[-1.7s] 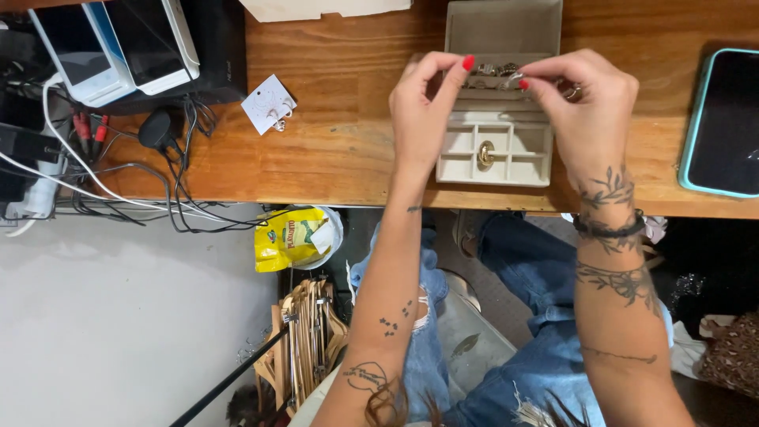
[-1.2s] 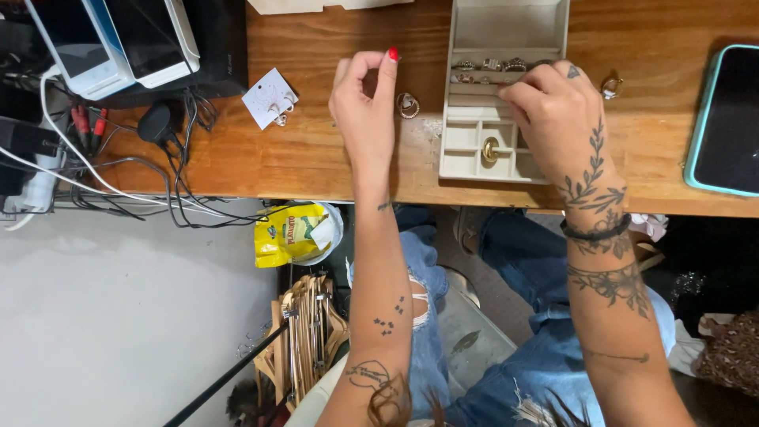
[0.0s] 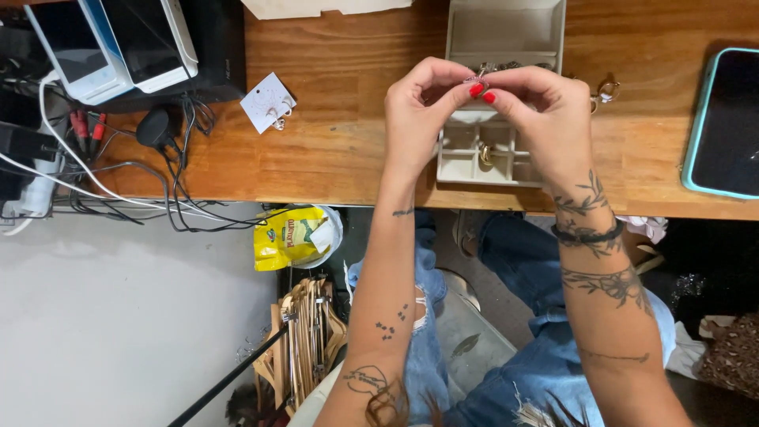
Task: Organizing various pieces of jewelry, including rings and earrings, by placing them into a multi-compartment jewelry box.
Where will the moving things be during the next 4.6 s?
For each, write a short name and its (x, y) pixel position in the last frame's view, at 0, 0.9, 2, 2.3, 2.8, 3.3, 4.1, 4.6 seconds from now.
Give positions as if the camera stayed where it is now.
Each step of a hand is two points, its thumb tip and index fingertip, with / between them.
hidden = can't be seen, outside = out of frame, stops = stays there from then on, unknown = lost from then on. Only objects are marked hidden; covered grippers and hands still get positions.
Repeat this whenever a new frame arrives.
ornate silver ring: (477, 81) (453, 137) hidden hidden (453, 80) (458, 88) hidden hidden
small silver ring: hidden (475, 88) (498, 90) stops
left hand: (473, 90)/(469, 80) (457, 88)/(459, 77) (442, 131)/(438, 131) (437, 129)/(436, 131) (442, 80)/(444, 78) (446, 88)/(453, 86) (472, 94)/(473, 86) (475, 91)/(476, 89)
right hand: (489, 96)/(485, 81) (489, 93)/(492, 82) (570, 52)/(571, 44) (559, 56)/(561, 50) (529, 70)/(530, 60) (522, 75)/(523, 65) (567, 64)/(566, 54) (572, 64)/(570, 53)

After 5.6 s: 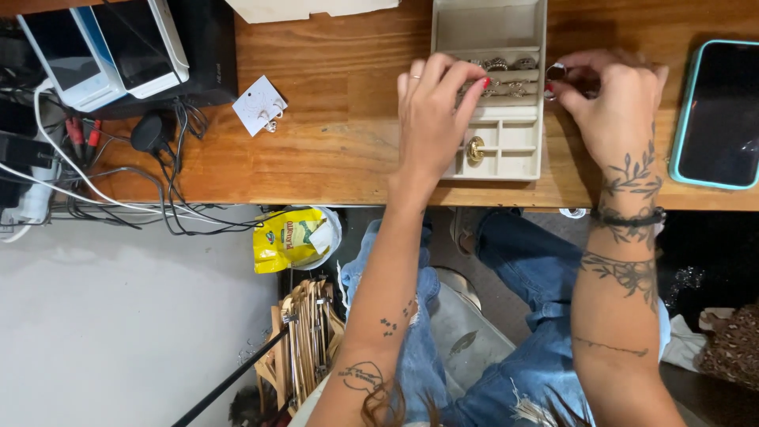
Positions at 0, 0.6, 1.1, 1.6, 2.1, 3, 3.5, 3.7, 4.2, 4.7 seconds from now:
silver ring with clear stone: (554, 74) (514, 104) (465, 104) (448, 98) (443, 103) (448, 103) (446, 113) (446, 114) hidden hidden
thin silver ring: (552, 92) (552, 92) (552, 92) (552, 92) (552, 92) (488, 97) (455, 112) (455, 112) hidden hidden
left hand: (484, 84)/(482, 75) (512, 108)/(523, 99) (465, 110)/(464, 103) (447, 99)/(447, 89) (437, 105)/(439, 96) (441, 110)/(443, 98) (445, 108)/(444, 108) (446, 107)/(445, 107) (469, 110)/(466, 101) (473, 110)/(467, 103)
right hand: (553, 85)/(563, 62) (530, 115)/(523, 95) (591, 74)/(593, 55) (602, 69)/(605, 52) (594, 77)/(596, 60) (494, 95)/(490, 86) (455, 103)/(458, 109) (453, 104)/(458, 109) (656, 55)/(663, 40) (576, 111)/(591, 90)

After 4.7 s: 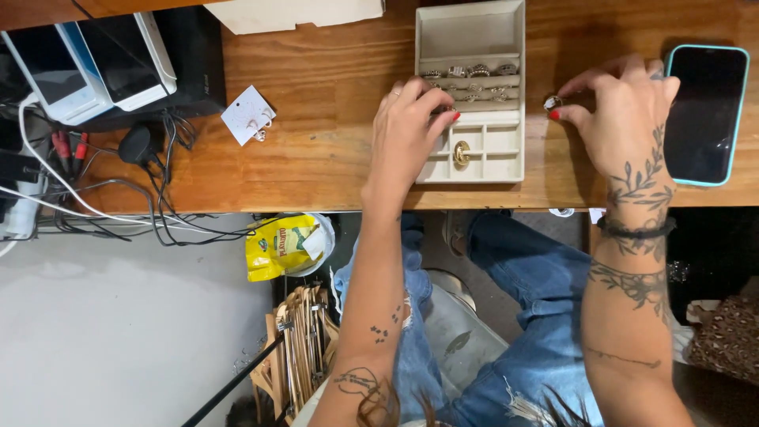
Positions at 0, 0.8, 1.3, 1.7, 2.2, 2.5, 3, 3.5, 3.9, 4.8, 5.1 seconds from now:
gold ring with stone: (566, 86) (566, 86) (566, 86) (576, 80) (496, 101) (496, 105) (508, 108) hidden hidden hidden hidden
round silver ring: (553, 104) (477, 109) stops
left hand: (454, 114)/(448, 107) (452, 115)/(452, 106) (454, 116)/(453, 105) (454, 114)/(454, 104) (445, 101)/(442, 98) (449, 102)/(445, 102) (436, 97)/(431, 92) (450, 97)/(441, 68) (464, 96)/(444, 59) (473, 122)/(451, 73) (468, 123)/(452, 74)
right hand: (554, 112)/(567, 91) (489, 107)/(490, 108) (481, 108)/(482, 88) (587, 87)/(593, 70) (508, 107)/(513, 97) (508, 105)/(510, 104) (514, 108)/(517, 105) (517, 110)/(522, 106) (501, 101)/(513, 60) (514, 106)/(523, 72) (510, 110)/(517, 75)

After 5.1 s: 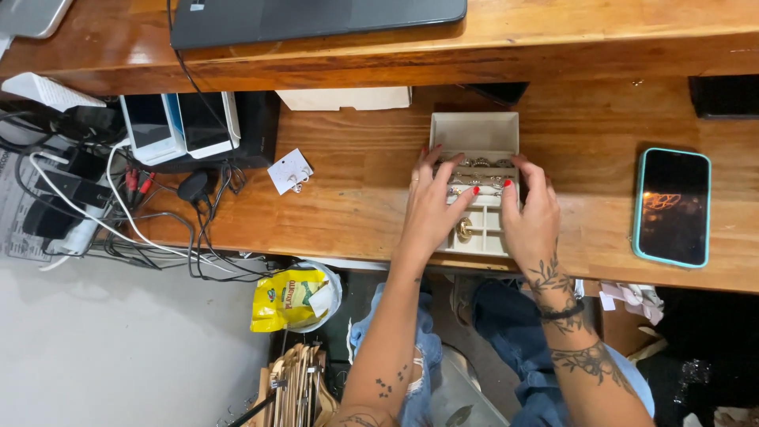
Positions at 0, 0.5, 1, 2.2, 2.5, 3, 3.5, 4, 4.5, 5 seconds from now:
gold ring with stone: hidden hidden hidden hidden hidden hidden (498, 186) (512, 183) (533, 174) (556, 165)
silver ring with clear stone: hidden hidden hidden hidden hidden hidden hidden hidden (428, 182) (397, 161)
left hand: (474, 192)/(463, 155) (467, 187)/(458, 156) (468, 185)/(457, 156) (475, 202)/(470, 170) (478, 198)/(469, 177) (472, 188)/(467, 185) (442, 192)/(431, 183) (440, 189)/(432, 182) (435, 186)/(430, 182) (393, 159)/(388, 165)
right hand: (508, 185)/(513, 160) (498, 187)/(507, 160) (495, 193)/(504, 163) (522, 180)/(514, 177) (496, 188)/(504, 181) (495, 193)/(503, 186) (496, 192)/(508, 188) (513, 181)/(523, 177) (553, 172)/(566, 167) (485, 188)/(484, 182)

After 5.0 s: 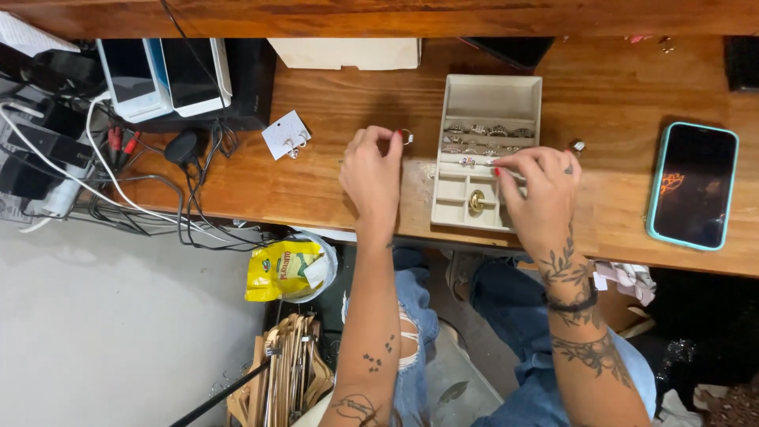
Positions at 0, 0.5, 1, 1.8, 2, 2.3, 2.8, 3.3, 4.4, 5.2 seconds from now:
silver ring with clear stone: (407, 138) (391, 140) stops
round silver ring: (491, 165) (488, 165) (549, 145) (541, 156) stops
silver band ring: (511, 154) (511, 154) (511, 154) (511, 154) (511, 154) (507, 157) (502, 159) (528, 144) (551, 147) (551, 147)
left hand: (397, 136)/(392, 142) (474, 173)/(469, 161) (472, 160)/(467, 151) (429, 128)/(422, 119) (460, 144)/(450, 141) (459, 157)/(457, 141) (438, 140)/(437, 135) (440, 140)/(434, 132) (437, 138)/(436, 133) (435, 136)/(432, 128)
right hand: (497, 170)/(497, 164) (488, 169)/(491, 164) (560, 144)/(562, 141) (559, 144)/(557, 135) (529, 155)/(529, 148) (505, 164)/(511, 157) (501, 166)/(509, 161) (536, 142)/(529, 138) (485, 159)/(489, 157) (559, 141)/(569, 126)

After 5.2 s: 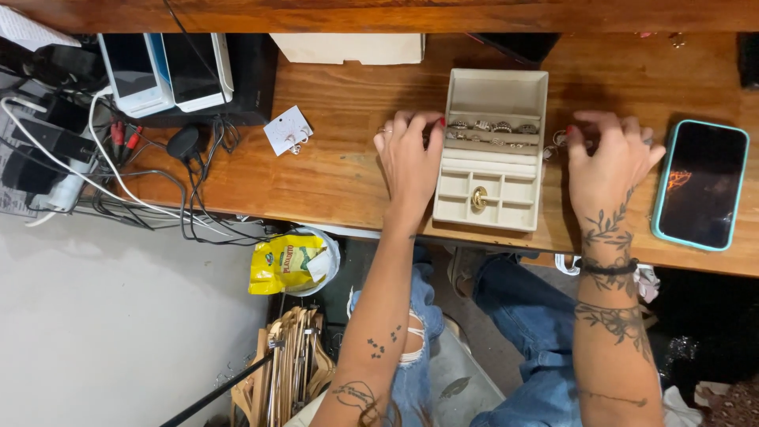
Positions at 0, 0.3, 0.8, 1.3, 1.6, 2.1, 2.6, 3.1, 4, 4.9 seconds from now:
left hand: (442, 126)/(439, 118) (459, 133)/(452, 125) (462, 144)/(455, 135) (419, 125)/(413, 122) (420, 131)/(414, 115) (480, 145)/(480, 138) (465, 126)/(462, 120) (434, 129)/(429, 117) (462, 135)/(476, 125) (483, 134)/(482, 112)
right hand: (571, 132)/(583, 116) (546, 129)/(548, 123) (518, 140)/(526, 136) (587, 124)/(593, 119) (561, 132)/(573, 115) (501, 144)/(506, 140) (533, 127)/(536, 125) (564, 137)/(570, 127) (532, 138)/(519, 129) (526, 135)/(527, 118)

